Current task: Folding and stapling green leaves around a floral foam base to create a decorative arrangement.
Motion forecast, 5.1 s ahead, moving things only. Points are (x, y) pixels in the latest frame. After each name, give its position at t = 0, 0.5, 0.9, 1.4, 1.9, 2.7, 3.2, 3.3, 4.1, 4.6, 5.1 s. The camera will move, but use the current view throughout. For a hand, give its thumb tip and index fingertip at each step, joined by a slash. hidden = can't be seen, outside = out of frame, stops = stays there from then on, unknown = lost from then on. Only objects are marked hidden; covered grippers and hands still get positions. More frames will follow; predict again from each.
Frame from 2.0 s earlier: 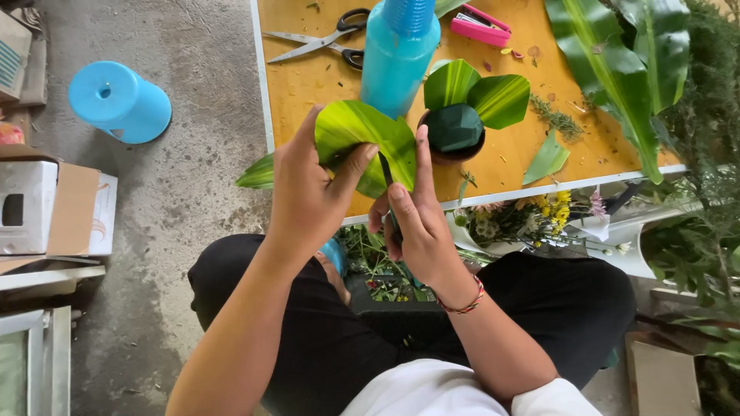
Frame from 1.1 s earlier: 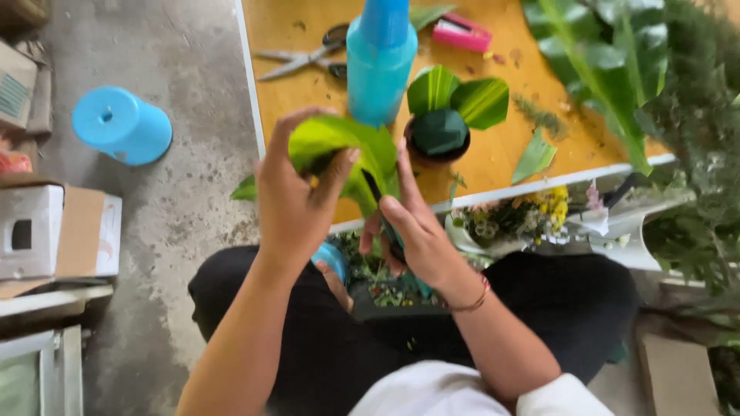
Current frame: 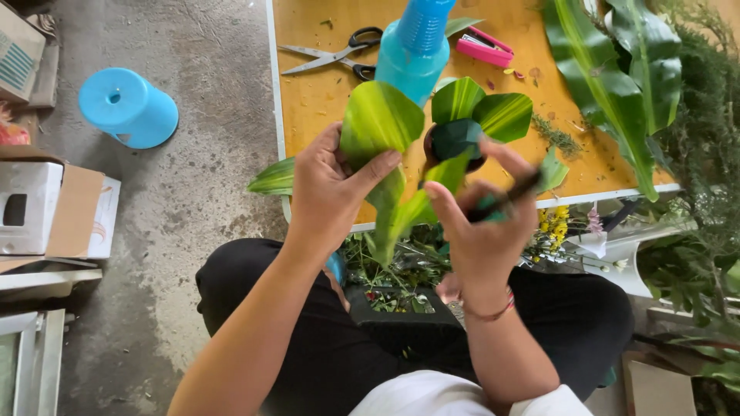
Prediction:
rounded striped leaf piece: (382, 120) (373, 134) (330, 110) (386, 127) (412, 140) (561, 151) (550, 118) (540, 119) (526, 120) (523, 120) (517, 121)
long striped green leaf: (399, 214) (463, 195) (465, 205) (624, 118) (662, 91) stops
teal utility knife: (495, 203) (423, 228) (573, 217) (699, 80) (554, 130) (579, 141) stops
left hand: (397, 156)/(383, 140) (393, 158)/(373, 149) (359, 139)/(346, 127) (397, 153)/(384, 154) (416, 167)/(409, 152) (442, 154)/(430, 134) (446, 170)/(428, 162) stops
right hand: (428, 184)/(480, 152) (402, 198)/(399, 193) (484, 206)/(487, 203) (685, 76)/(724, 60) (553, 137)/(577, 117) (566, 144)/(559, 149) (547, 119)/(561, 117) (535, 120)/(550, 117) (507, 125)/(525, 124) (502, 124)/(522, 126) (498, 129)/(516, 123)

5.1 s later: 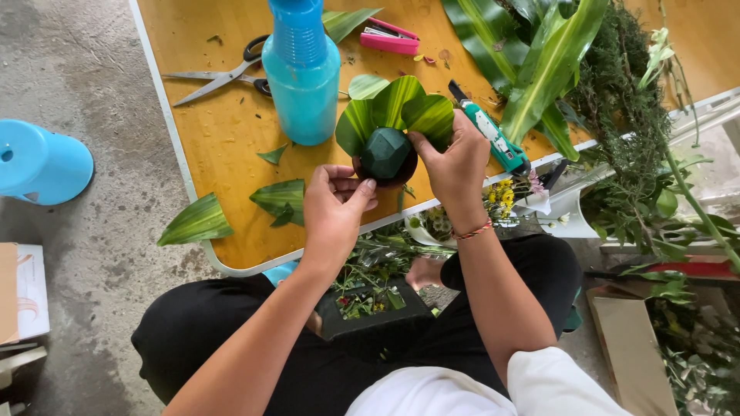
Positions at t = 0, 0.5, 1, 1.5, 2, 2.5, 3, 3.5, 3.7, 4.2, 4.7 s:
long striped green leaf: (554, 66) (554, 66) (554, 66) (554, 66) (554, 66) (554, 66) (554, 66) (556, 68) (560, 58) (555, 188) (424, 203)
teal utility knife: (490, 131) (490, 131) (490, 131) (490, 131) (490, 131) (490, 131) (490, 131) (580, 93) (553, 96) (519, 296) (448, 287)
left hand: (371, 181)/(352, 173) (369, 181)/(351, 174) (370, 182)/(352, 174) (370, 182)/(352, 174) (371, 184)/(353, 178) (369, 184)/(352, 179) (341, 177)/(361, 184) (350, 192)/(352, 171) (351, 193)/(358, 180) (420, 234)/(416, 188) (397, 234)/(393, 215)
right hand: (413, 128)/(429, 119) (420, 130)/(425, 128) (417, 134)/(421, 128) (417, 136)/(421, 134) (436, 125)/(431, 130) (461, 112)/(439, 138) (492, 142)/(519, 120) (525, 103)/(553, 121) (510, 122)/(536, 131) (479, 256)/(478, 261) (442, 255)/(426, 267)

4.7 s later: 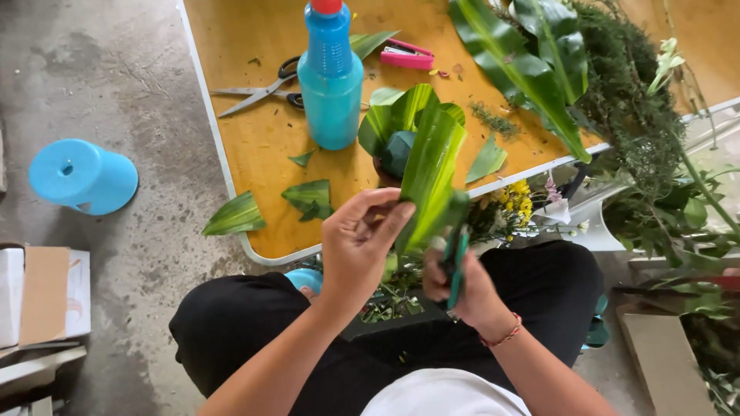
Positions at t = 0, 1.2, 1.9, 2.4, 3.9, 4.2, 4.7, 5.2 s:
long striped green leaf: (430, 173) (464, 201) (450, 204) (443, 221) (428, 200) (427, 210) (417, 208) (437, 212)
teal utility knife: (456, 257) (495, 241) (471, 238) (450, 241) (496, 247) (467, 233) (428, 233) (450, 236)
striped leaf offcut: hidden hidden (483, 177) (482, 209) (530, 117) stops
left hand: (410, 214)/(407, 199) (425, 232)/(425, 230) (412, 219)/(416, 217) (426, 232)/(429, 233) (397, 214)/(393, 215) (408, 224)/(406, 217) (396, 234)/(398, 226) (400, 236)/(401, 230)
right hand: (454, 244)/(439, 256) (462, 261)/(456, 226) (456, 257)/(452, 238) (443, 255)/(435, 253) (478, 264)/(469, 258) (447, 254)/(439, 240) (418, 252)/(420, 242) (439, 252)/(429, 244)

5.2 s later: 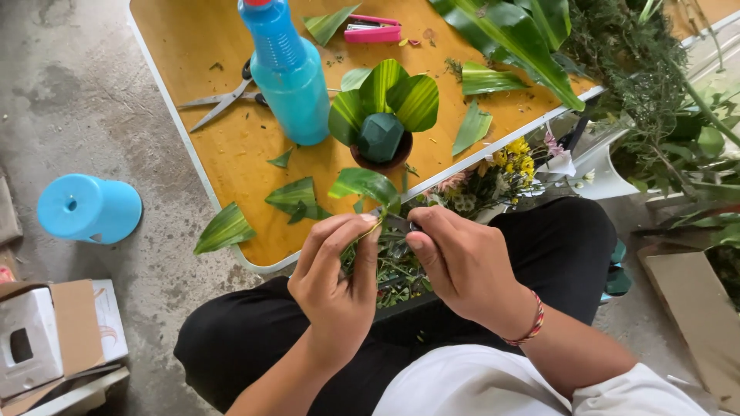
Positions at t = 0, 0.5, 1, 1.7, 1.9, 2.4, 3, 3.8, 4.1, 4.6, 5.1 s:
long striped green leaf: (370, 214) (346, 231) (351, 230) (346, 241) (346, 242) (347, 240) (342, 242) (351, 237) (360, 232) (364, 232) (337, 231)
teal utility knife: (409, 228) (420, 246) (410, 221) (378, 234) (384, 234) (395, 227) (401, 225) (425, 226) (442, 225) (447, 228) (441, 236)
left hand: (373, 229)/(372, 223) (350, 230)/(348, 223) (365, 225)/(356, 216) (360, 232)/(354, 228) (360, 233)/(356, 228) (361, 237)/(361, 235) (358, 241)/(355, 237) (354, 227)/(350, 224) (392, 240)/(356, 205) (384, 231)/(358, 203) (350, 219)/(330, 206)
right hand: (417, 239)/(411, 229) (438, 254)/(419, 264) (429, 221)/(402, 218) (382, 248)/(384, 232) (390, 247)/(389, 232) (406, 240)/(394, 224) (411, 237)/(391, 230) (415, 231)/(390, 221) (401, 230)/(402, 226) (412, 220)/(409, 217) (413, 241)/(424, 256)

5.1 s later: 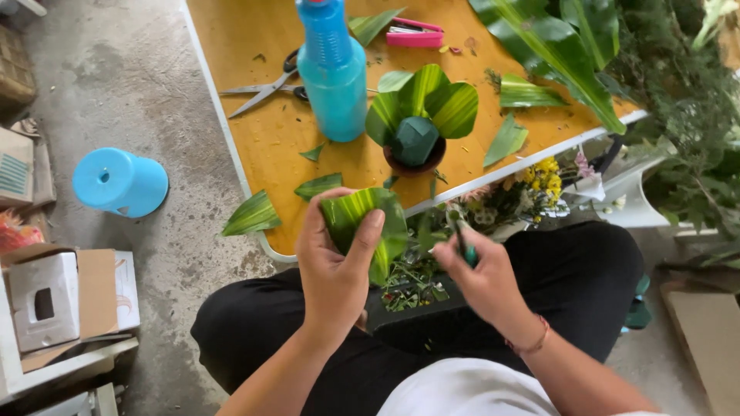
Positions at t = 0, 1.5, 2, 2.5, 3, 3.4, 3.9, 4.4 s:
long striped green leaf: (368, 229) (386, 241) (376, 251) (391, 253) (393, 257) (395, 258) (381, 251) (378, 241)
teal utility knife: (465, 246) (404, 241) (407, 245) (419, 247) (434, 242) (441, 241) (441, 246) (503, 116)
left hand: (382, 219)/(363, 203) (393, 232)/(390, 224) (398, 241)/(391, 234) (401, 242)/(396, 238) (399, 245)/(399, 242) (397, 250)/(395, 247) (367, 231)/(364, 227) (354, 202)/(347, 189)
right hand: (436, 247)/(445, 264) (411, 250)/(420, 232) (412, 253)/(423, 239) (428, 259)/(440, 251) (441, 255)/(431, 234) (449, 253)/(433, 234) (451, 249)/(429, 256) (501, 128)/(520, 120)

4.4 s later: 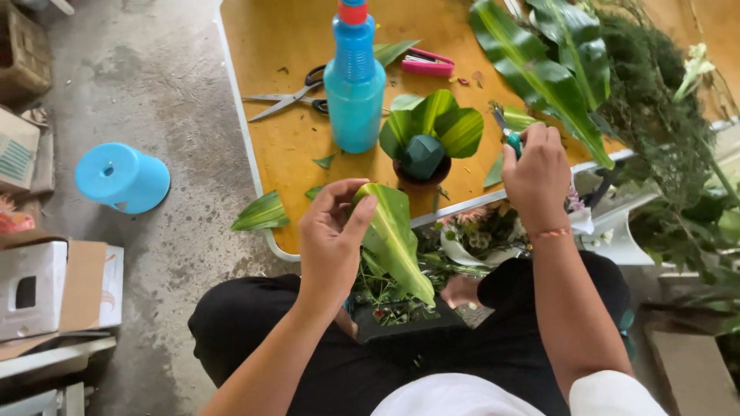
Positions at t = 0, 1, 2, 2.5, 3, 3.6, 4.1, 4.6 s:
long striped green leaf: (391, 237) (229, 181) (158, 192) (151, 186) (175, 195) (196, 199) (200, 188) (197, 196)
teal utility knife: (510, 138) (516, 166) stops
blue spray bottle: (354, 84) (359, 92) (298, 289) (282, 289) (284, 291) (296, 289) stops
left hand: (373, 198)/(365, 187) (207, 166)/(202, 162) (149, 182)/(143, 176) (155, 180)/(147, 191) (165, 173)/(145, 180) (179, 185)/(166, 159) (182, 174)/(182, 174) (187, 186)/(161, 173)
right hand: (506, 150)/(524, 144) (320, 15)/(338, 24) (226, 290)/(245, 278) (212, 273)/(233, 272) (210, 288)/(218, 275) (219, 270)/(249, 271) (220, 282)/(229, 264) (226, 268)/(243, 272)

